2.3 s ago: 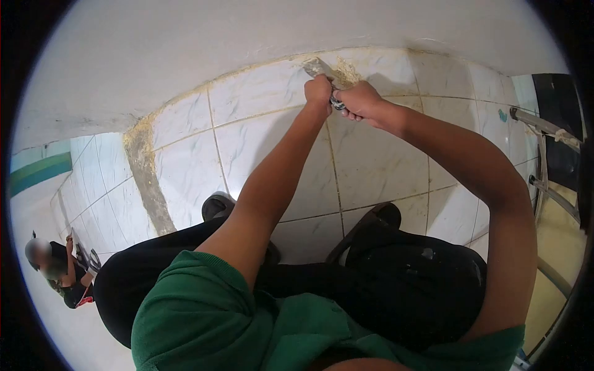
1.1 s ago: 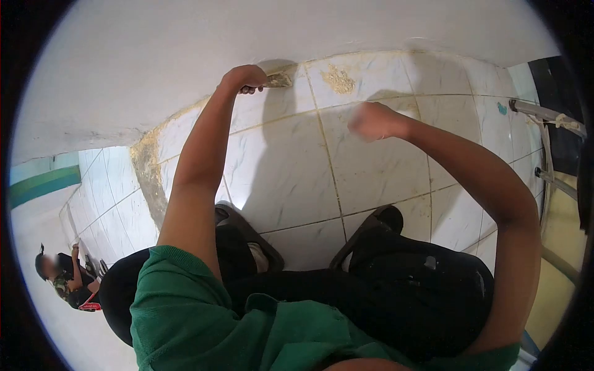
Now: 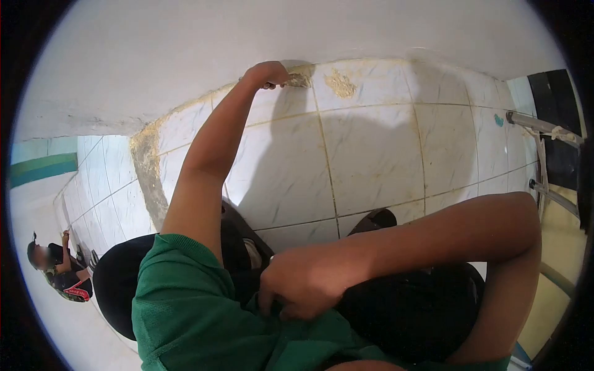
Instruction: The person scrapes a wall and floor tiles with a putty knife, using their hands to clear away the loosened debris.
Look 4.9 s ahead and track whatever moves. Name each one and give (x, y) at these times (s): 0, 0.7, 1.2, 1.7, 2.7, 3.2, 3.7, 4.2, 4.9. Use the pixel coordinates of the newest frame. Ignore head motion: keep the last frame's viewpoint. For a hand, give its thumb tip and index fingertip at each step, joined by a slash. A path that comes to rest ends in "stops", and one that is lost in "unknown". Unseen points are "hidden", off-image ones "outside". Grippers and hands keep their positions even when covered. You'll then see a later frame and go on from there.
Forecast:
putty knife with black handle: (281, 82) (296, 82) (299, 80) (290, 86) (300, 90) (302, 90) (299, 89) (310, 86) (303, 74)
left hand: (283, 81)/(280, 86) (294, 79)/(287, 83) (296, 80)/(289, 86) (290, 87)/(281, 94) (297, 92)/(293, 98) (302, 93)/(297, 98) (299, 90)/(292, 95) (306, 87)/(302, 93) (308, 73)/(299, 80)
right hand: (297, 313)/(281, 313) (297, 310)/(279, 314) (312, 288)/(289, 292) (338, 143)/(337, 148) (331, 120)/(334, 126) (378, 136)/(379, 134) (388, 125)/(385, 122) (393, 127)/(388, 122) (392, 127)/(389, 123)

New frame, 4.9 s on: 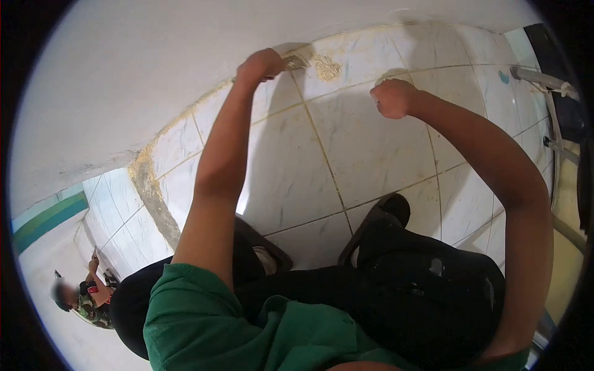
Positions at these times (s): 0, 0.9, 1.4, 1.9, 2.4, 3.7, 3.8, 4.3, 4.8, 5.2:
putty knife with black handle: (276, 67) (276, 58) (289, 61) (293, 62) (295, 63) (306, 64) (307, 61) (313, 63) (318, 62) (343, 66)
left hand: (281, 65)/(274, 73) (280, 57)/(276, 58) (286, 68)/(285, 69) (290, 71)/(288, 71) (291, 72)/(289, 70) (301, 75)/(300, 73) (302, 73)/(301, 70) (309, 70)/(306, 70) (312, 69)/(311, 67) (343, 64)/(341, 63)
right hand: (388, 105)/(384, 100) (392, 106)/(389, 101) (392, 105)/(388, 100) (390, 104)/(387, 99) (394, 105)/(392, 101) (398, 110)/(394, 104) (400, 110)/(395, 104) (406, 111)/(403, 106) (407, 112)/(404, 106) (386, 99)/(389, 97)

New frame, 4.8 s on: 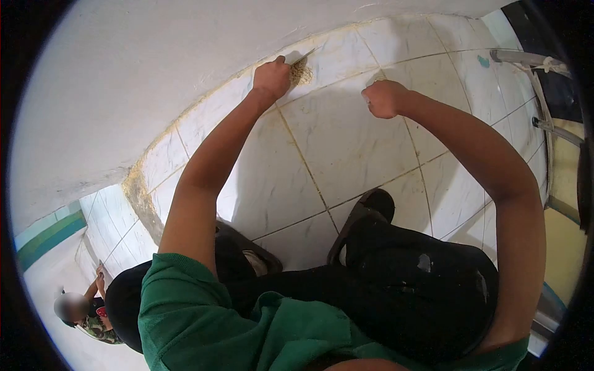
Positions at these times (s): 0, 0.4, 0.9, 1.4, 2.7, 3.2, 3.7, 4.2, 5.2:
putty knife with black handle: (288, 68) (311, 69) (349, 64) (345, 57) (341, 66) (347, 56) (343, 77) (344, 100) (333, 95)
left hand: (282, 75)/(281, 73) (311, 67)/(309, 66) (342, 68)/(338, 67) (337, 82)/(310, 67) (342, 96)/(326, 81) (340, 91)/(324, 76) (337, 86)/(336, 61) (335, 100)/(344, 89) (327, 97)/(331, 86)
right hand: (379, 106)/(376, 101) (354, 96)/(359, 94) (361, 81)/(365, 76) (356, 73)/(361, 67) (353, 82)/(355, 79) (362, 67)/(367, 60) (360, 78)/(365, 81) (356, 100)/(362, 109) (340, 99)/(347, 111)

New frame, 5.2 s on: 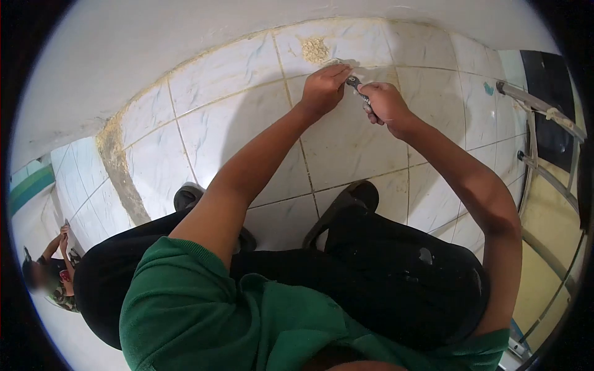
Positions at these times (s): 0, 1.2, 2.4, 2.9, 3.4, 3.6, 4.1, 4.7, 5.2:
putty knife with black handle: (351, 81) (349, 75) (350, 76) (346, 78) (338, 85) (332, 81) (328, 91) (321, 96) (253, 62)
left hand: (343, 80)/(351, 71) (341, 75)/(348, 67) (341, 76)/(350, 66) (340, 78)/(348, 68) (331, 85)/(338, 72) (328, 83)/(336, 69) (327, 88)/(333, 75) (319, 76)/(327, 86) (255, 63)/(255, 71)
right hand: (360, 87)/(363, 100) (360, 81)/(364, 94) (364, 84)/(362, 94) (358, 84)/(359, 96) (344, 92)/(345, 102) (339, 91)/(339, 100) (335, 97)/(334, 108) (325, 104)/(316, 112) (339, 117)/(344, 122)

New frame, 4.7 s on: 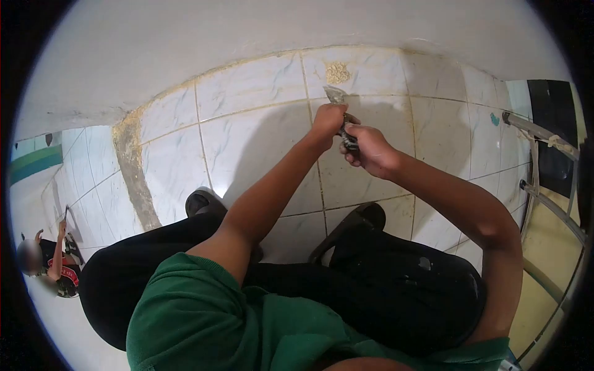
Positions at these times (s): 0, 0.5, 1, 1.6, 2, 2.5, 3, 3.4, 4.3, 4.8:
putty knife with black handle: (343, 119) (283, 79) (297, 71) (288, 76) (299, 74) (296, 63) (284, 59) (282, 58) (289, 56) (294, 57)
left hand: (343, 100)/(349, 110) (285, 81)/(283, 88) (293, 72)/(288, 76) (290, 82)/(288, 82) (294, 77)/(290, 79) (300, 61)/(296, 67) (288, 60)/(283, 66) (290, 57)/(284, 62) (297, 55)/(291, 59) (300, 54)/(297, 60)
right hand: (348, 126)/(339, 133) (358, 140)/(361, 145) (364, 136)/(368, 140) (369, 137)/(373, 138) (371, 134)/(376, 133) (375, 135)/(380, 134) (378, 136)/(382, 135) (379, 136)/(382, 135) (384, 135)/(387, 133) (387, 137)/(391, 134)

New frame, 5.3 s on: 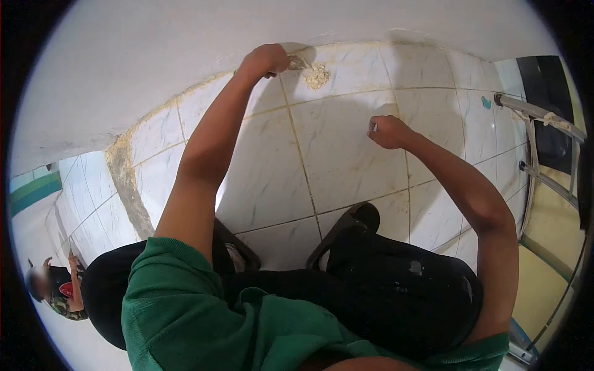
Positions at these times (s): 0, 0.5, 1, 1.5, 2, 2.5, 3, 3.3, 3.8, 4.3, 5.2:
putty knife with black handle: (277, 64) (341, 98) (357, 105) (405, 109) (414, 75) (408, 75) (404, 58) (383, 53) (378, 49) (379, 44) (377, 42)
left hand: (279, 64)/(275, 71) (339, 88)/(343, 94) (342, 95)/(346, 100) (394, 112)/(400, 119) (379, 140)/(382, 148) (369, 139)/(372, 148) (367, 135)/(371, 145) (370, 136)/(371, 145) (369, 135)/(370, 145) (367, 135)/(368, 146) (365, 128)/(368, 139)
right hand: (371, 134)/(375, 131) (348, 110)/(346, 121) (374, 123)/(375, 126) (431, 114)/(426, 118) (431, 72)/(430, 80) (426, 71)/(423, 78) (416, 52)/(414, 61) (401, 46)/(397, 56) (393, 42)/(390, 52) (389, 35)/(388, 44) (392, 36)/(388, 44)

